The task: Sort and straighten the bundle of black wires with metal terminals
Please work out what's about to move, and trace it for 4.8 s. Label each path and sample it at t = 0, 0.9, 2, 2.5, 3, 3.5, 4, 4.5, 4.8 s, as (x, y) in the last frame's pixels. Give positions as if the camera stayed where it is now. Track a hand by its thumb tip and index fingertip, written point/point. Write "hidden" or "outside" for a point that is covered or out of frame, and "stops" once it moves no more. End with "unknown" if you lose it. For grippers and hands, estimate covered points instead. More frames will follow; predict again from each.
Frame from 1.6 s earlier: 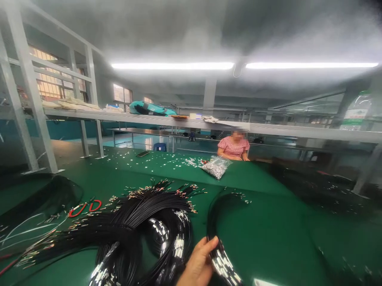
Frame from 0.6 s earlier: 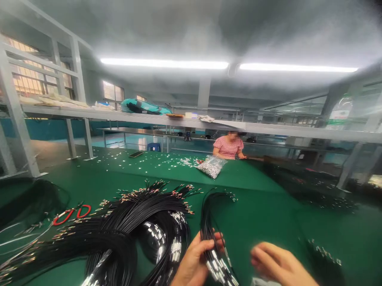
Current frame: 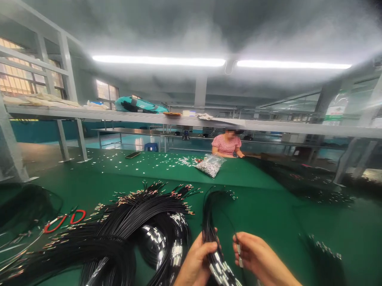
bundle of black wires with white labels and metal terminals: (211, 244) (211, 242) (215, 242) (216, 242) (216, 243) (215, 243) (215, 243) (215, 244) (218, 244)
left hand: (217, 246)/(216, 231) (216, 250)/(214, 234) (223, 248)/(220, 236) (223, 252)/(221, 232) (222, 252)/(221, 230) (223, 252)/(220, 234) (224, 248)/(219, 237) (221, 256)/(219, 236) (226, 248)/(223, 239)
right hand: (235, 233)/(234, 242) (224, 249)/(223, 248) (222, 247)/(230, 248) (226, 247)/(227, 247) (229, 246)/(230, 246) (231, 253)/(229, 256) (225, 264)/(226, 252) (235, 246)/(233, 246) (225, 261)/(229, 251)

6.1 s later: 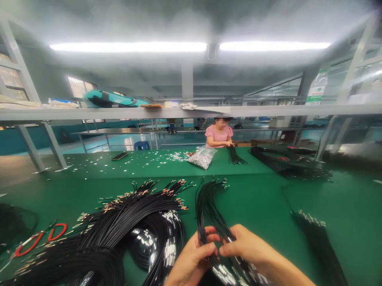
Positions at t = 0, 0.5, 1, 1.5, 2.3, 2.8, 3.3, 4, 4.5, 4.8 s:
bundle of black wires with white labels and metal terminals: (218, 237) (228, 232) (224, 234) (225, 234) (225, 237) (225, 237) (226, 236) (231, 234) stops
left hand: (216, 246)/(214, 230) (213, 247)/(214, 229) (218, 248)/(213, 236) (212, 261)/(214, 238) (215, 250)/(213, 236) (214, 255)/(215, 239) (214, 254)/(214, 239) (213, 252)/(212, 238) (214, 249)/(214, 237) (214, 245)/(212, 240)
right hand: (223, 253)/(217, 248) (222, 233)/(227, 242) (217, 249)/(225, 249) (224, 244)/(222, 244) (226, 259)/(221, 248) (221, 261)/(219, 246) (226, 245)/(225, 246) (229, 242)/(225, 236) (222, 248)/(220, 245) (224, 240)/(225, 239)

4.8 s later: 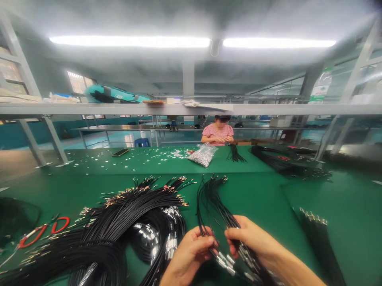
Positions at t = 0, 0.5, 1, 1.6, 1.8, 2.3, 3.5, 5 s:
bundle of black wires with white labels and metal terminals: (233, 229) (231, 228) (228, 230) (232, 228) (228, 231) (231, 228) (304, 227) (271, 208)
left hand: (215, 239)/(213, 234) (211, 231)/(213, 229) (212, 231)/(215, 227) (211, 235)/(212, 227) (212, 232)/(212, 225) (209, 209)/(224, 213) (318, 166)/(318, 173) (267, 194)/(293, 207)
right hand: (225, 235)/(226, 233) (228, 240)/(225, 234) (224, 247)/(218, 236) (227, 240)/(225, 235) (221, 245)/(217, 237) (226, 238)/(221, 232) (302, 280)/(289, 285) (277, 261)/(277, 260)

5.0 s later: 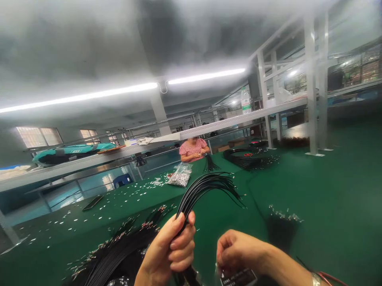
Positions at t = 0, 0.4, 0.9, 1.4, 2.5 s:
bundle of black wires with white labels and metal terminals: (181, 226) (171, 238) (169, 250) (169, 255) (173, 255)
left hand: (184, 215)/(193, 221) (179, 217)/(186, 226) (177, 220)/(180, 228) (174, 222)/(177, 231) (175, 228)/(185, 224)
right hand: (219, 263)/(220, 262) (224, 266)/(226, 267) (226, 284)/(217, 274) outside/(217, 274) (208, 272)/(218, 279)

